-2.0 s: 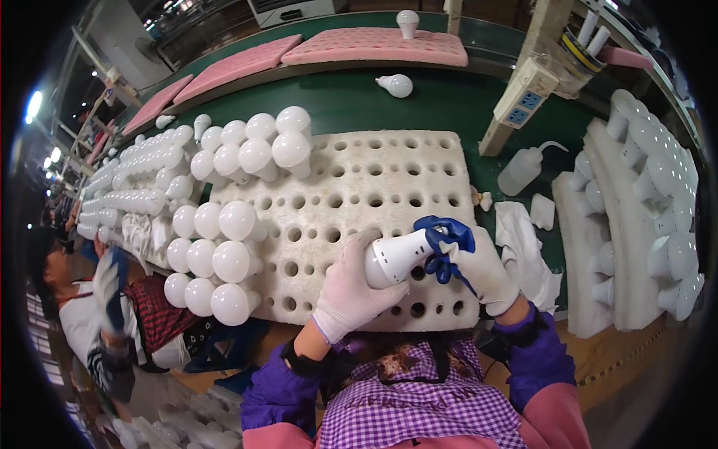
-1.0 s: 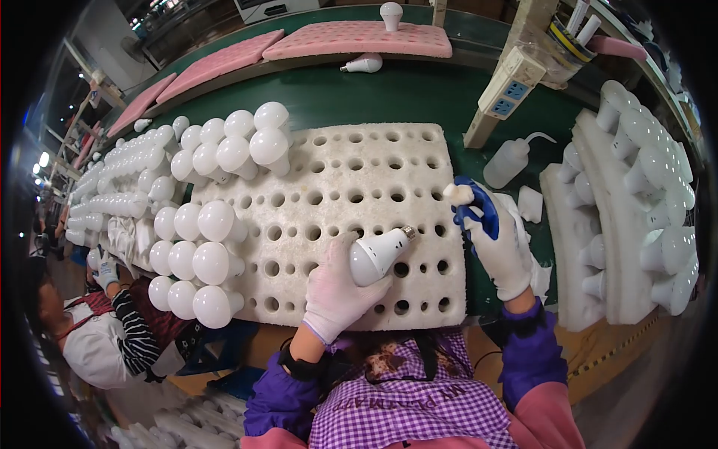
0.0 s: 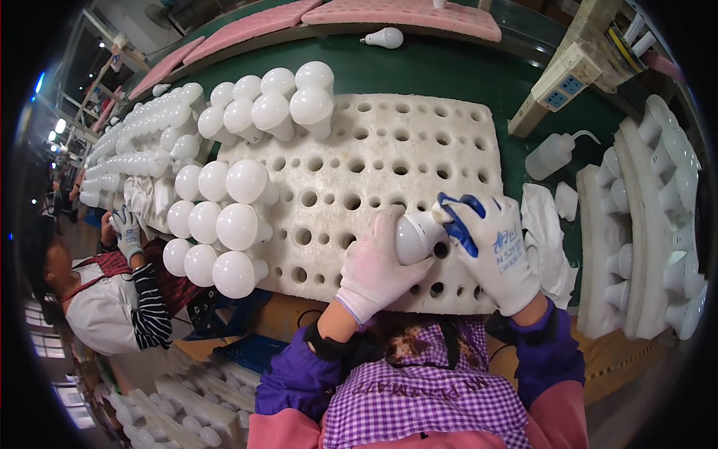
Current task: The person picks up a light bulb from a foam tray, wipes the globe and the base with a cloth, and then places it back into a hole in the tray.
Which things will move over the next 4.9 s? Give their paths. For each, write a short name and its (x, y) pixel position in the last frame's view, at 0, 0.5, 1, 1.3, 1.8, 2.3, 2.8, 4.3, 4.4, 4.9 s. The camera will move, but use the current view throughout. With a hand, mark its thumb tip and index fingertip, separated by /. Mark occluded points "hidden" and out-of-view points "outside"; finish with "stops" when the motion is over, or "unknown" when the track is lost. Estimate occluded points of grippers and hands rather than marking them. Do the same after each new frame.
white light bulb: (420, 235) (419, 234) (419, 233) (424, 231) (418, 231) (431, 235) (437, 268) (425, 234) (432, 241) (439, 71)
white light bulb: (238, 274) (238, 274) (238, 274) (238, 274) (238, 274) (238, 274) (238, 274) (238, 274) (238, 274) (236, 227)
small white sponge piece: (441, 212) (438, 221) (441, 217) (454, 198) (511, 159) (506, 175) stops
white cloth: (546, 244) (546, 244) (546, 244) (546, 244) (546, 244) (540, 230) (453, 247) (472, 286) stops
left hand: (428, 258)/(398, 209) (429, 256)/(397, 211) (429, 255)/(397, 211) (429, 254)/(397, 209) (419, 265)/(391, 205) (434, 271)/(408, 213) (463, 295)/(444, 234) (376, 225)/(433, 235) (395, 244)/(424, 238) (266, 269)/(232, 231)
right hand: (454, 236)/(446, 209) (458, 235)/(443, 210) (456, 243)/(441, 215) (464, 219)/(459, 191) (511, 172)/(518, 152) (530, 259)/(544, 232) (477, 297)/(469, 273) (473, 239)/(480, 198) (466, 223)/(461, 196) (460, 75)/(456, 56)

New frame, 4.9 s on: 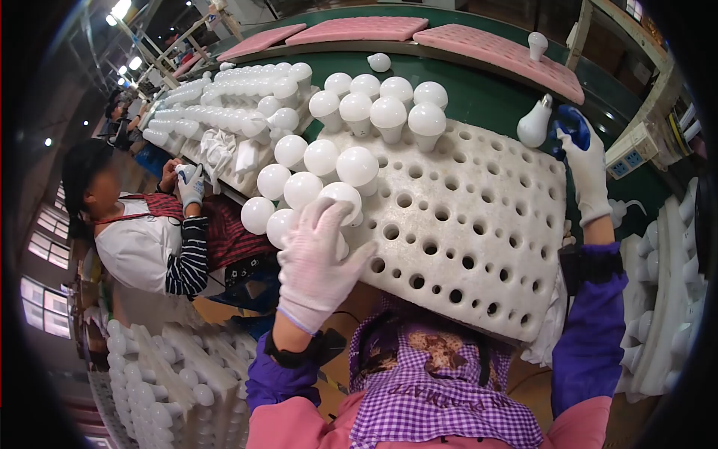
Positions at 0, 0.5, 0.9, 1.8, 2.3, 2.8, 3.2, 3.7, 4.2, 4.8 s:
white light bulb: (535, 122) (452, 81) stops
white light bulb: (339, 205) (371, 254) (427, 260) (447, 259) (448, 256) (448, 260) (452, 264) (481, 274) (495, 280) (491, 276)
white cloth: (550, 320) (550, 320) (550, 320) (550, 320) (550, 320) (550, 320) (550, 320) (550, 320) (582, 287) (531, 266)
left hand: (368, 249)/(352, 205) (379, 283)/(348, 222) (430, 288)/(410, 230) (445, 294)/(422, 229) (440, 281)/(429, 230) (444, 258)/(428, 227) (411, 231)/(436, 228) (482, 293)/(468, 237) (498, 297)/(494, 243) (499, 292)/(497, 243)
right hand: (557, 133)/(556, 115) (455, 253)/(439, 229) (458, 255)/(450, 240) (473, 263)/(470, 236) (471, 271)/(472, 232) (463, 290)/(478, 259) (466, 293)/(484, 268) (542, 292)/(556, 260) (560, 319)/(570, 294) (505, 294)/(510, 272)

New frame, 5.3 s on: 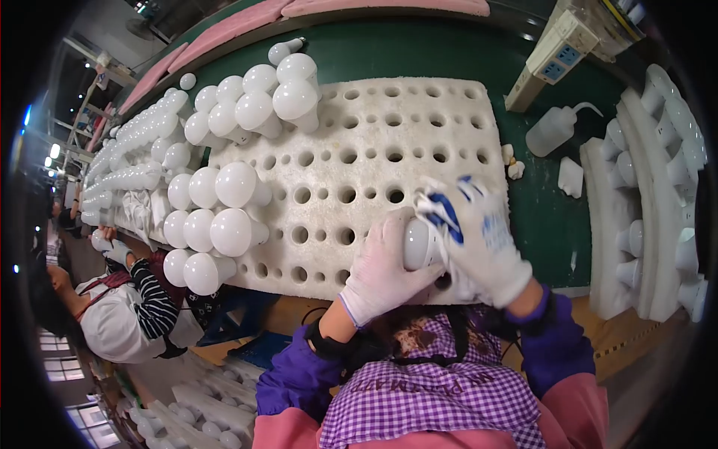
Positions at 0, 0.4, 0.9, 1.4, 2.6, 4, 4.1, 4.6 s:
small white sponge piece: (507, 153) (507, 153) (507, 153) (507, 153) (508, 154) (438, 237) (434, 238) (432, 241)
white cloth: (443, 230) (427, 227) (427, 232) (536, 259) (557, 243) stops
right hand: (437, 238)/(438, 209) (435, 245)/(435, 221) (427, 247)/(428, 227) (566, 223)/(570, 200) (511, 169)/(516, 156) (456, 245)/(441, 224) (458, 242)/(439, 220) (455, 248)/(431, 232)

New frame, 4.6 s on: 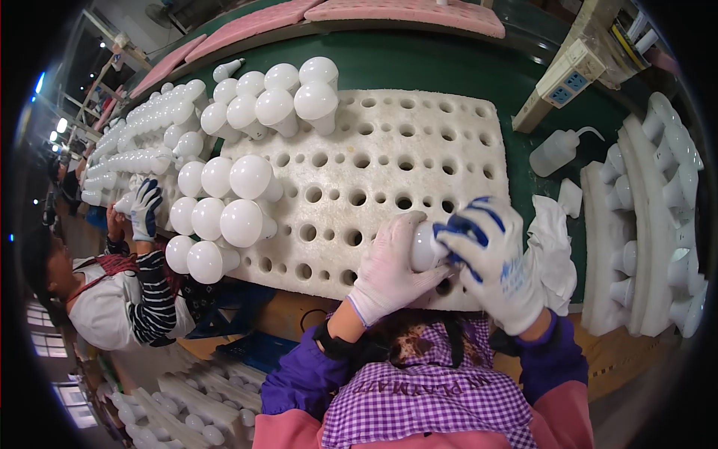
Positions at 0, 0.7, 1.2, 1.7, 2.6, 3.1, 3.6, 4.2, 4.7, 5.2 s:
white light bulb: (431, 246) (438, 247) (437, 246) (432, 246) (440, 249) (442, 249) (437, 246) (453, 250) (445, 251) (442, 250)
small white sponge piece: (440, 246) (440, 218) (447, 222) (446, 257) (452, 205) (476, 184) (523, 174) (519, 181) stops
left hand: (445, 268)/(422, 215) (442, 269)/(421, 215) (445, 269)/(421, 215) (445, 268)/(420, 214) (442, 271)/(424, 216) (441, 274)/(425, 218) (435, 279)/(416, 214) (438, 281)/(424, 207) (423, 272)/(416, 210) (424, 267)/(414, 210)
right hand: (459, 255)/(439, 237) (457, 237)/(444, 217) (457, 242)/(447, 220) (465, 259)/(454, 239) (463, 223)/(457, 200) (483, 201)/(485, 180) (520, 184)/(529, 172) (480, 270)/(478, 237) (468, 281)/(473, 243) (462, 280)/(472, 241)

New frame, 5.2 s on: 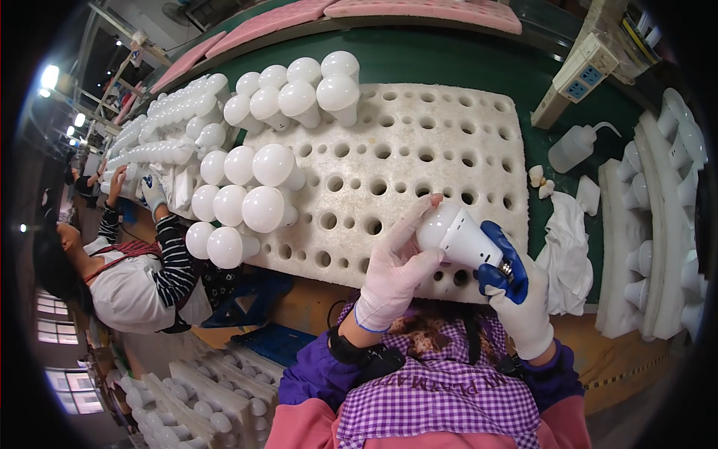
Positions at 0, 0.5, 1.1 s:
white light bulb: (460, 238) (456, 237) (463, 253)
left hand: (441, 254)/(433, 198) (441, 251)/(432, 200) (461, 282)/(447, 218)
right hand: (479, 269)/(490, 231) (479, 265)/(485, 235) (554, 253)/(573, 225)

